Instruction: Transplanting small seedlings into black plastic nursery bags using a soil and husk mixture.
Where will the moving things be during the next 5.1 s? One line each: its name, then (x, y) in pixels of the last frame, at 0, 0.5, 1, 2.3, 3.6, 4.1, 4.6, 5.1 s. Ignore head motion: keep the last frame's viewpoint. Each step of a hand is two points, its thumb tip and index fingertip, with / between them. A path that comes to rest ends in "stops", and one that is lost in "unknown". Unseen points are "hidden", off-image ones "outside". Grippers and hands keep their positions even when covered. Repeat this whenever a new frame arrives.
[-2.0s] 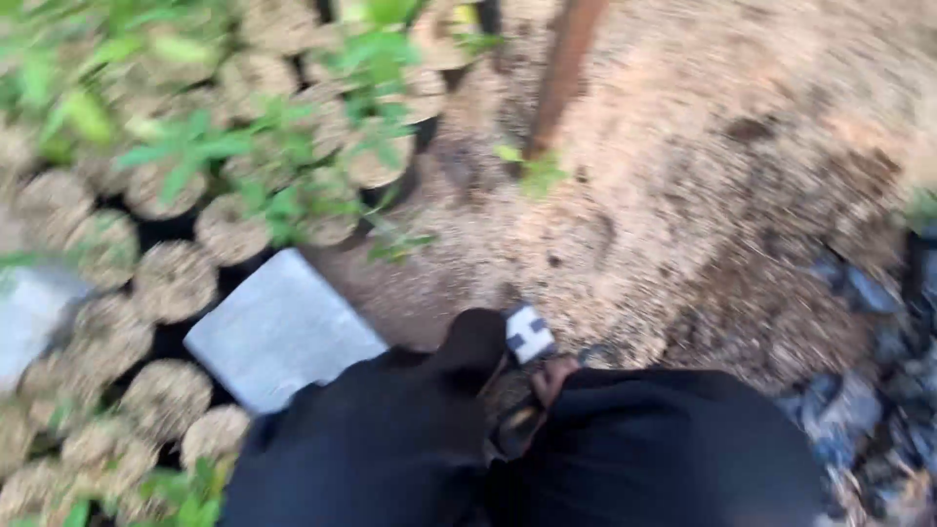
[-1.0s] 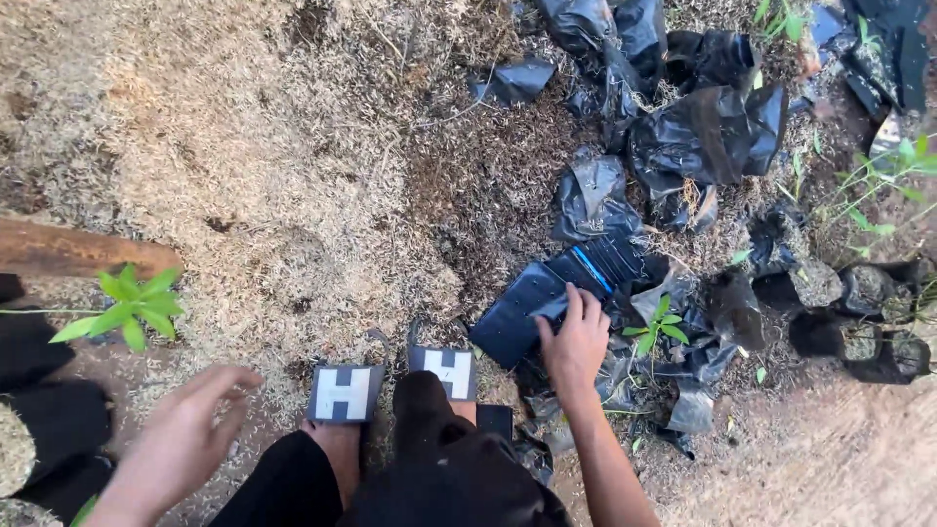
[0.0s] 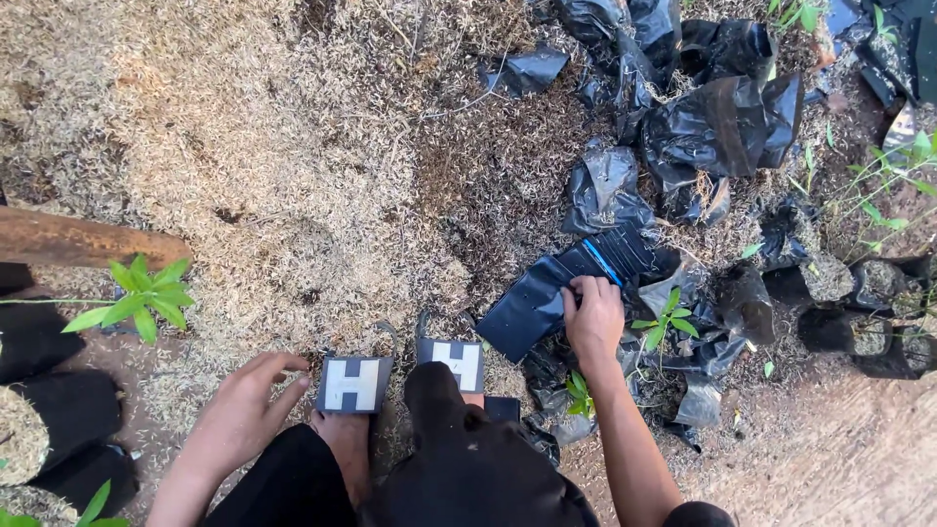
black plastic nursery bag: (527, 307) (523, 310) (495, 309) (296, 358) (305, 367) (297, 347) (302, 370) (267, 377)
left hand: (306, 383)/(304, 369) (304, 387)/(304, 370) (315, 382)/(315, 369) (283, 364)/(276, 363) (294, 376)/(291, 378) (261, 369)/(263, 371) (247, 422)/(260, 400) (232, 442)/(234, 398)
right hand: (563, 290)/(574, 286) (549, 305)/(553, 302) (514, 295)/(514, 301) (299, 359)/(308, 338) (312, 366)/(312, 362) (314, 346)/(324, 350) (327, 365)/(330, 348) (281, 296)/(287, 290)

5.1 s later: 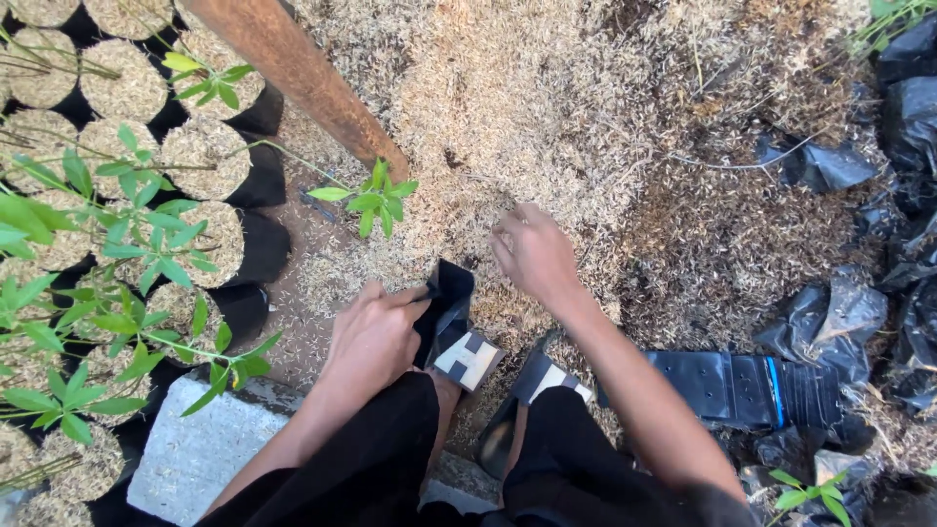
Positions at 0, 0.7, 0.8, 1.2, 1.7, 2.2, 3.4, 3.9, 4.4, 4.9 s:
black plastic nursery bag: (444, 305) (401, 289) (399, 290) (399, 289) (401, 295) (406, 295) (405, 291) (403, 293) (408, 293) (418, 294)
left hand: (408, 345)/(425, 310) (365, 308)/(387, 280) (367, 310)/(393, 281) (366, 317)/(390, 282) (369, 322)/(391, 285) (374, 320)/(395, 285) (372, 318)/(395, 281) (372, 319)/(393, 283) (375, 318)/(396, 283) (387, 322)/(410, 283)
right hand: (488, 244)/(493, 241) (626, 243)/(631, 241) (601, 257)/(610, 257) (616, 258)/(627, 261) (549, 345)/(550, 310) (541, 237)/(539, 223) (482, 343)/(492, 312) (481, 330)/(482, 285) (473, 317)/(479, 276) (508, 245)/(504, 235)

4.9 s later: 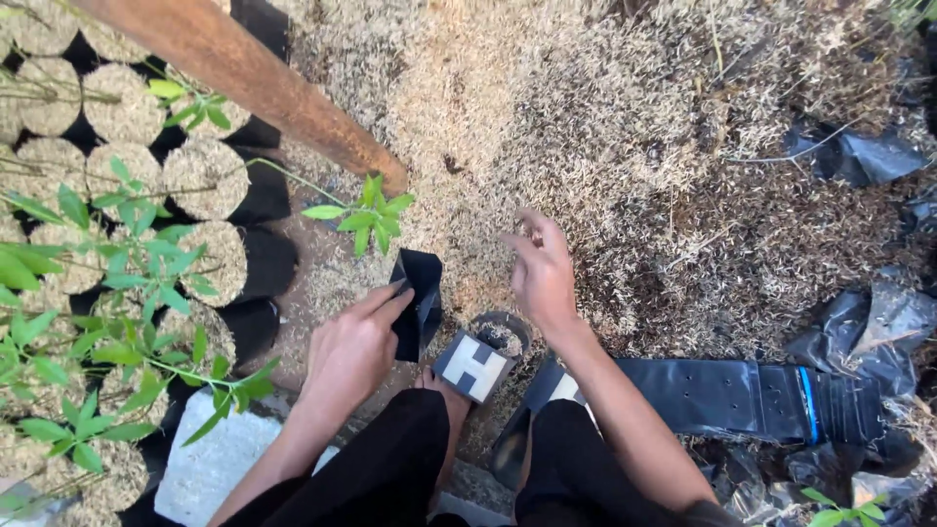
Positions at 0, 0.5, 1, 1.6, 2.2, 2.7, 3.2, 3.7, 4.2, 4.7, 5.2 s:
black plastic nursery bag: (417, 302) (442, 310) (451, 300) (369, 290) (380, 294) (418, 296) (430, 296) (452, 283) (516, 283) (505, 261) (502, 260)
left hand: (386, 331)/(408, 291) (402, 335)/(433, 297) (403, 344)/(434, 303) (327, 319)/(337, 275) (336, 323)/(350, 276) (368, 328)/(388, 281) (377, 326)/(397, 280) (396, 311)/(423, 262) (486, 278)/(508, 238) (480, 277)/(481, 251) (477, 281)/(488, 236)
right hand: (514, 246)/(510, 235) (435, 334)/(440, 329) (420, 329)/(419, 315) (455, 298)/(447, 260) (471, 252)/(458, 176) (486, 275)/(497, 191) (538, 222)/(484, 192) (545, 132)/(569, 86) (580, 210)/(581, 192) (485, 283)/(503, 238) (491, 309)/(508, 236)

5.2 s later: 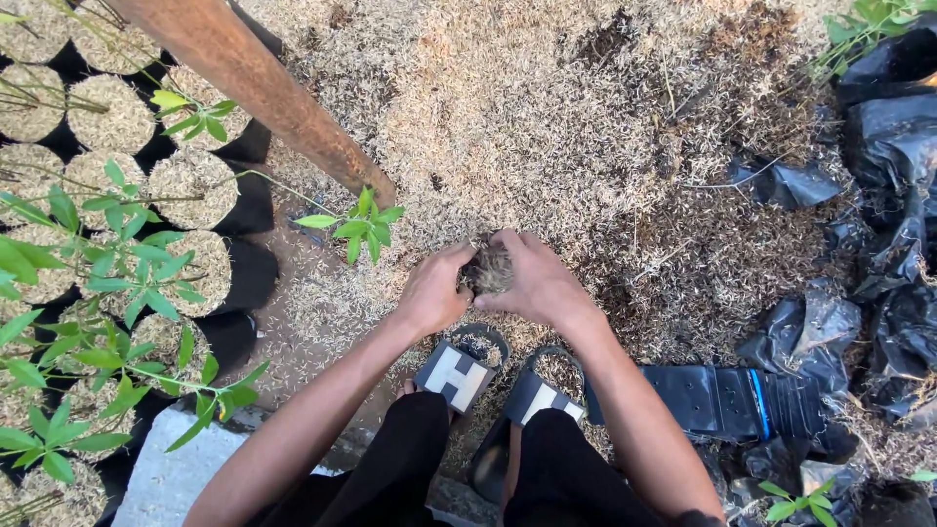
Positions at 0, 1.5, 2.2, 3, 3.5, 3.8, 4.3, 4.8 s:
black plastic nursery bag: (486, 271) (489, 271) (500, 274) (496, 274) (482, 294) (481, 278) (494, 266) (497, 262)
left hand: (461, 291)/(471, 250) (444, 291)/(478, 244) (450, 294)/(476, 262) (442, 289)/(480, 256) (470, 284)/(482, 256) (465, 288)/(479, 263) (463, 285)/(490, 254) (461, 281)/(495, 243)
right hand: (477, 315)/(492, 248) (482, 294)/(475, 281) (461, 204)/(455, 155) (500, 180)/(486, 145) (501, 250)/(521, 220) (474, 291)/(490, 241) (487, 306)/(507, 252) (490, 279)/(492, 271)

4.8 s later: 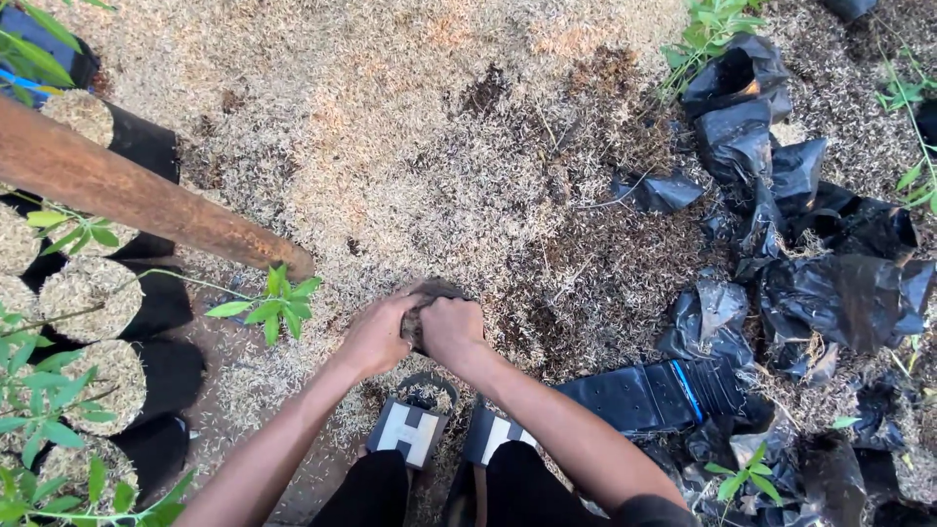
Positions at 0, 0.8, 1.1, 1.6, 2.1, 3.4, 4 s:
black plastic nursery bag: (432, 312) (430, 317) (443, 318) (448, 307) (448, 310) (451, 305) (446, 320)
leafy seedling with root ball: (706, 37) (706, 37) (706, 37) (706, 37) (706, 37) (739, 49) (609, 126)
left hand: (400, 339)/(424, 295) (400, 339)/(420, 295) (407, 338)/(424, 297) (401, 330)/(430, 290) (404, 334)/(432, 295) (423, 346)/(435, 312) (420, 355)/(429, 323)
right hand: (430, 330)/(431, 321) (452, 319)/(437, 311) (449, 271)/(440, 241) (431, 334)/(432, 322) (435, 346)/(438, 334) (687, 118)/(694, 103) (559, 227)/(558, 219)

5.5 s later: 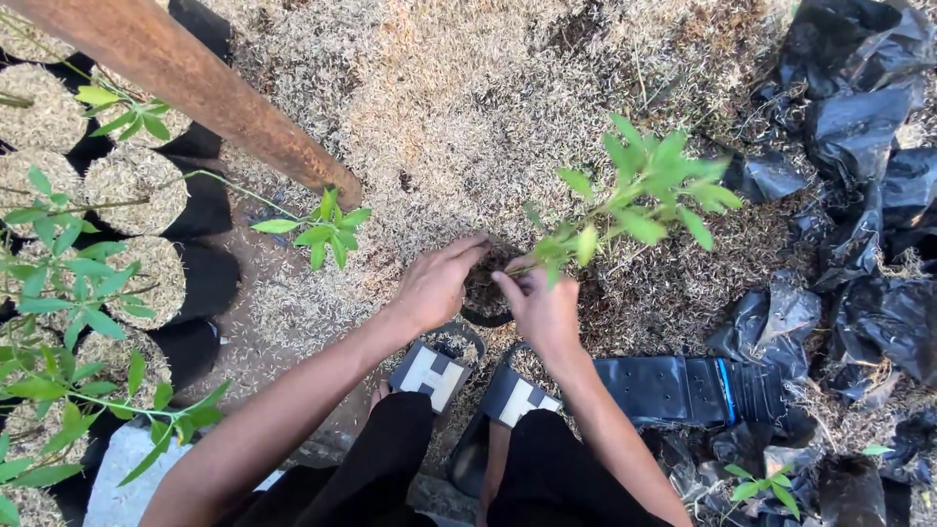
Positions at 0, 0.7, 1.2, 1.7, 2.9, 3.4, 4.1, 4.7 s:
black plastic nursery bag: (490, 284) (484, 289) (490, 270) (494, 269) (496, 273) (494, 270) stops
leafy seedling with root ball: (600, 220) (520, 282) (505, 314) (496, 306) (487, 341) (496, 332) (495, 310) (505, 328)
left hand: (451, 279)/(487, 247) (466, 286)/(485, 250) (480, 300)/(485, 258) (481, 321)/(496, 288) (485, 321)/(486, 309) (486, 332)/(499, 307) (492, 320)/(499, 301) (493, 325)/(503, 303)
right hand: (499, 278)/(511, 274) (487, 294)/(483, 279) (483, 297)/(480, 287) (474, 291)/(488, 287) (503, 167)/(544, 122) (426, 176)/(434, 131) (398, 50)/(400, 1) (458, 227)/(413, 158)

